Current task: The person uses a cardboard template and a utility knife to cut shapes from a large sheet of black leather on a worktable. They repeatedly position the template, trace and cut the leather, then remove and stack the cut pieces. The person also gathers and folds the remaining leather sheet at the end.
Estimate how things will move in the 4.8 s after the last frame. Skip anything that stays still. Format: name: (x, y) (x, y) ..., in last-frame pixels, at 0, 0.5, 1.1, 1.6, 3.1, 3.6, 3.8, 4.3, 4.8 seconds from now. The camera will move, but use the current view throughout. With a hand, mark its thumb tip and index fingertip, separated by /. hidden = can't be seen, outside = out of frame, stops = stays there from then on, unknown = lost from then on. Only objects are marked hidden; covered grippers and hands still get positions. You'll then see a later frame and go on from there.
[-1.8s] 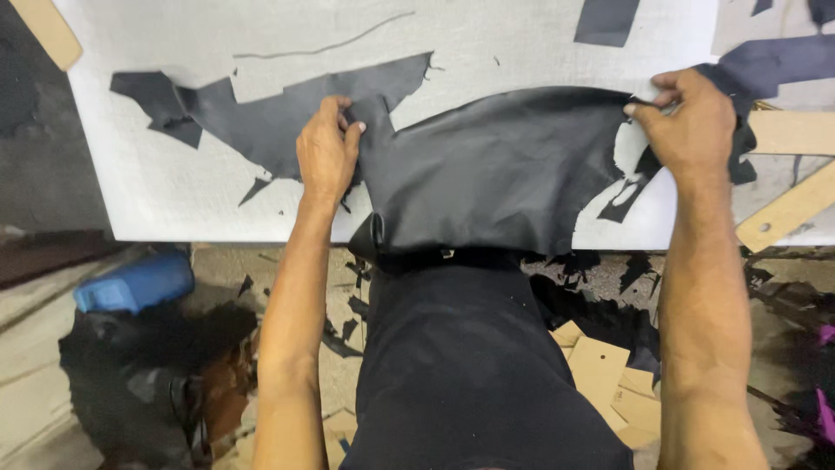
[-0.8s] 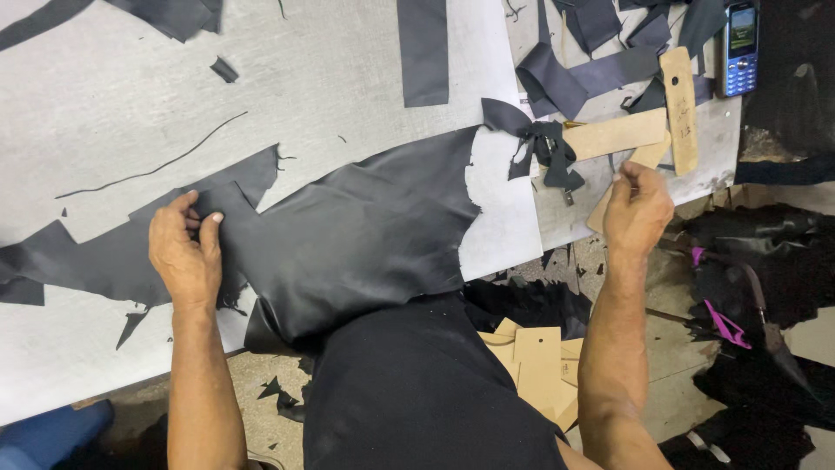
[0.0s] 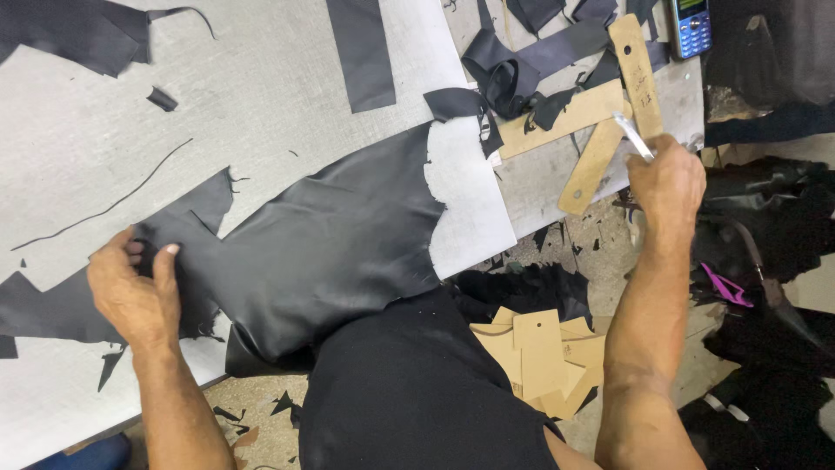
black leather sheet: (326, 248) (326, 248) (345, 245) (318, 270) (315, 300) stops
jagged black leather offcut: (85, 300) (50, 362) outside stops
rounded cardboard template with hole: (591, 166) (576, 150) (314, 200) (329, 196) (329, 200) (360, 197) (359, 195) (363, 182) (345, 207)
silver utility knife: (634, 137) (591, 154) (441, 185) (411, 175) (413, 236) (321, 266) (293, 262) (297, 274) (365, 220)
left hand: (173, 260)/(135, 245) (42, 342)/(23, 347) (319, 274)/(286, 235) (383, 257)/(337, 209) (342, 213)/(355, 177) (352, 189)/(358, 185) (341, 192)/(359, 185) (339, 189)/(362, 176) (309, 231)/(324, 205)
right hand: (624, 155)/(645, 140) (584, 163)/(586, 151) (443, 202)/(439, 180) (427, 184)/(418, 172) (424, 248)/(417, 235) (330, 283)/(326, 265) (292, 267)/(284, 250) (309, 292)/(304, 283) (367, 229)/(363, 217)

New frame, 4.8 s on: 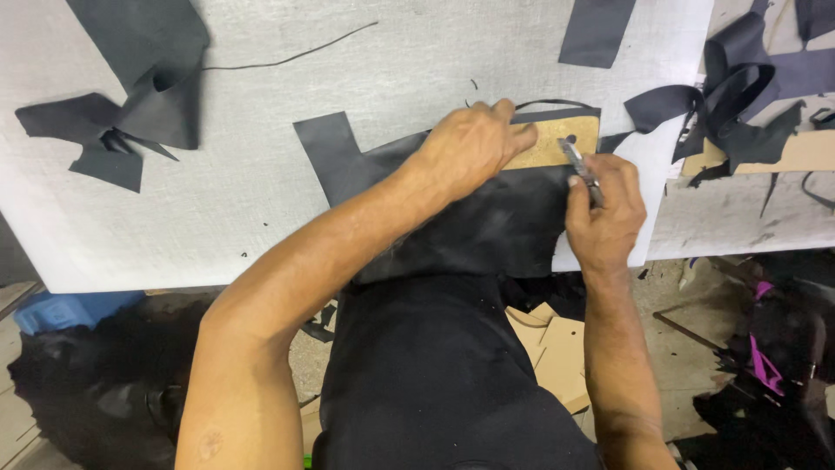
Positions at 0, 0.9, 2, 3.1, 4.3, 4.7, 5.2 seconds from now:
black leather sheet: (476, 222) (476, 222) (475, 199) (501, 187) outside outside outside
jagged black leather offcut: (137, 104) (137, 104) (137, 104) (137, 104) (137, 104) (65, 143) hidden
rounded cardboard template with hole: (541, 142) (560, 140) (391, 29) (391, 29) (391, 29) (371, 112) (362, 305)
silver utility knife: (579, 166) (470, 177) (600, 132) outside outside stops
rectangular black leather strip: hidden hidden (554, 136) outside outside stops
left hand: (493, 148)/(520, 129) (509, 149)/(540, 146) (437, 103)/(439, 64) (559, 47)/(537, 43) outside (168, 148)/(50, 111) outside
right hand: (574, 176)/(580, 162) (490, 178)/(478, 168) (578, 138)/(611, 133) outside (382, 214)/(365, 195) (379, 111)/(357, 84) (403, 274)/(383, 280)

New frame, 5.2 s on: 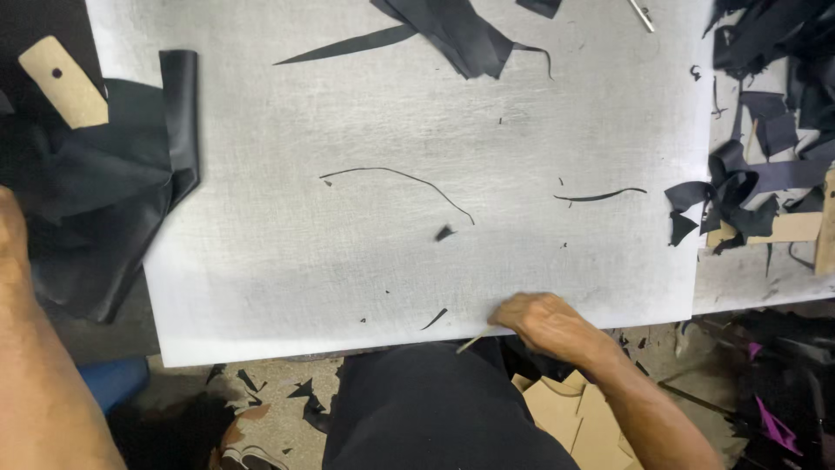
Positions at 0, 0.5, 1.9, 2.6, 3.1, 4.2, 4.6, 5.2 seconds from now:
rounded cardboard template with hole: (472, 342) (558, 309) (765, 80) stops
sleeve-shaped leather panels: hidden hidden hidden (468, 214) (451, 214) (377, 128) (351, 131) (330, 115)
left hand: (36, 174)/(35, 151) (390, 146)/(342, 94) (374, 248)/(371, 234) (418, 190)/(391, 176) (503, 291)/(506, 273) (379, 244)/(342, 222) (355, 252)/(328, 228) (376, 206)/(340, 183)
right hand: (514, 307)/(494, 315) (609, 306)/(589, 303) unknown

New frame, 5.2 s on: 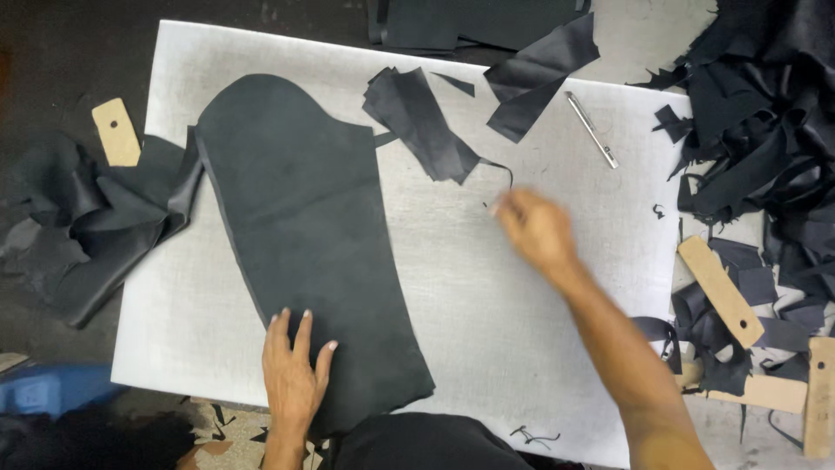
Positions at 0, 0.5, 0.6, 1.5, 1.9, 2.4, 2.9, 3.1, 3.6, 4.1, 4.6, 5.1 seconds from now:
rectangular black leather strip: (541, 59) (555, 25) (559, 17) (405, 332) (378, 324) (392, 283) (392, 283) (392, 283) (392, 283) (392, 283) hidden hidden
rectangular dark leather strip: (524, 107) (545, 79) (548, 73) (404, 319) (382, 328) (392, 289) (392, 289) (392, 289) (392, 289) (392, 289) hidden hidden
sleeve-shaped leather panels: (313, 248) (309, 221) (312, 217) (321, 146) stops
stack of wide leather panels: (450, 23) (450, 23) (450, 23) (450, 23) (450, 23) (450, 23) outside outside outside (421, 118) (427, 235) (412, 313)
left hand: (328, 343)/(300, 315) (344, 285)/(303, 256) (346, 281)/(304, 253) (371, 345)/(365, 334) (377, 266)/(346, 225) (387, 216)/(356, 183) outside outside outside (397, 124)/(425, 84) (313, 348)/(316, 314) (442, 383)/(407, 322)
right hand: (499, 214)/(504, 206) (583, 30)/(627, 1) (586, 21)/(616, 6) (438, 318)/(443, 304) (421, 335)/(422, 289) (479, 180)/(488, 142) outside outside outside (456, 102)/(444, 88) (489, 213)/(481, 210) (524, 251)/(524, 245)

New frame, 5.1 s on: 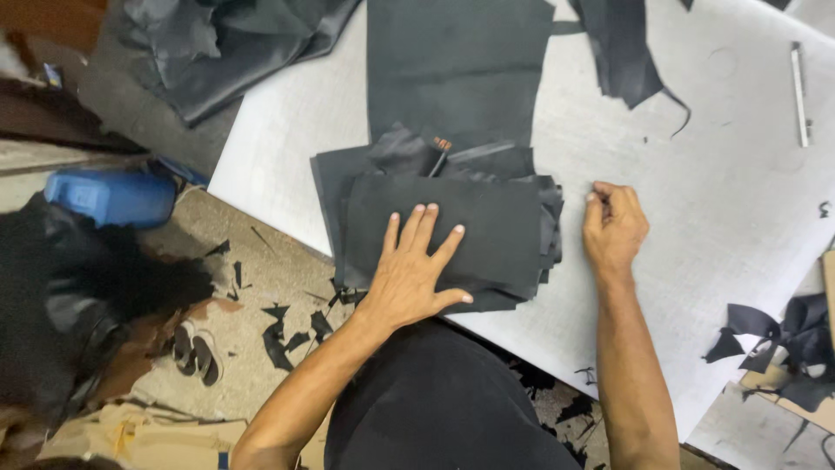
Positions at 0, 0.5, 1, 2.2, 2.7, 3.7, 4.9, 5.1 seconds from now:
sleeve-shaped leather panels: (454, 72) (454, 72) (454, 72) (449, 153) (446, 119) (489, 186) (483, 198) (470, 183)
stack of wide leather panels: (437, 228) (447, 234) (440, 250) (441, 252) (448, 199) (466, 274) (381, 230) (376, 200)
bunch of small leather strips: (618, 50) outside (714, 153) (469, 260) hidden hidden hidden hidden
left hand: (467, 295)/(451, 224) (468, 279)/(449, 224) (450, 289)/(428, 225) (470, 344)/(478, 276) (460, 204)/(462, 184) (446, 326)/(448, 283) (462, 291)/(477, 229) (454, 267)/(470, 204)
right hand: (595, 191)/(597, 185) (581, 35)/outside (746, 124)/(746, 114) (495, 315)/(497, 331) (465, 251)/(456, 214) (483, 324)/(476, 273) (475, 296)/(474, 231) (469, 259)/(480, 195)

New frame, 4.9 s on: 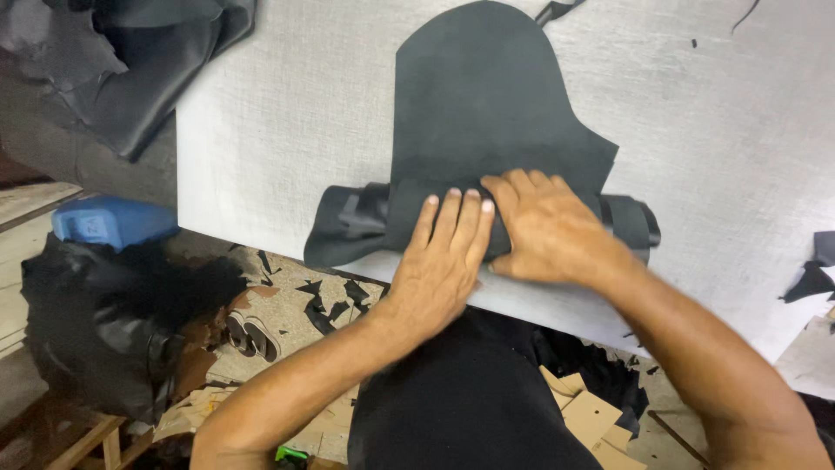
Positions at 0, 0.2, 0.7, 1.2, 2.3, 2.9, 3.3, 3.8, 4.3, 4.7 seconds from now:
sleeve-shaped leather panels: (496, 131) (474, 111) (475, 71) (384, 221) (479, 182) (589, 210) (609, 192) (642, 202) (616, 178) (654, 199)
stack of wide leather panels: (355, 222) (337, 186) (322, 61) (304, 73) (638, 30) outside outside outside (819, 50) outside
ragged black leather scrap: (814, 265) (814, 265) (814, 265) (814, 265) (814, 265) outside outside outside stops
left hand: (481, 265)/(489, 190) (469, 231)/(477, 146) (498, 179)/(469, 125) (349, 260)/(406, 208) (558, 279)/(577, 193) (759, 314)/(703, 219) (772, 282)/(718, 214) (771, 262)/(700, 211) (711, 227)/(665, 206) (780, 244)/(713, 199)
right hand: (500, 263)/(489, 176) (484, 228)/(487, 140) (502, 145)/(486, 27) (423, 262)/(417, 171) (832, 290)/outside outside outside outside (834, 269)/(830, 269) outside

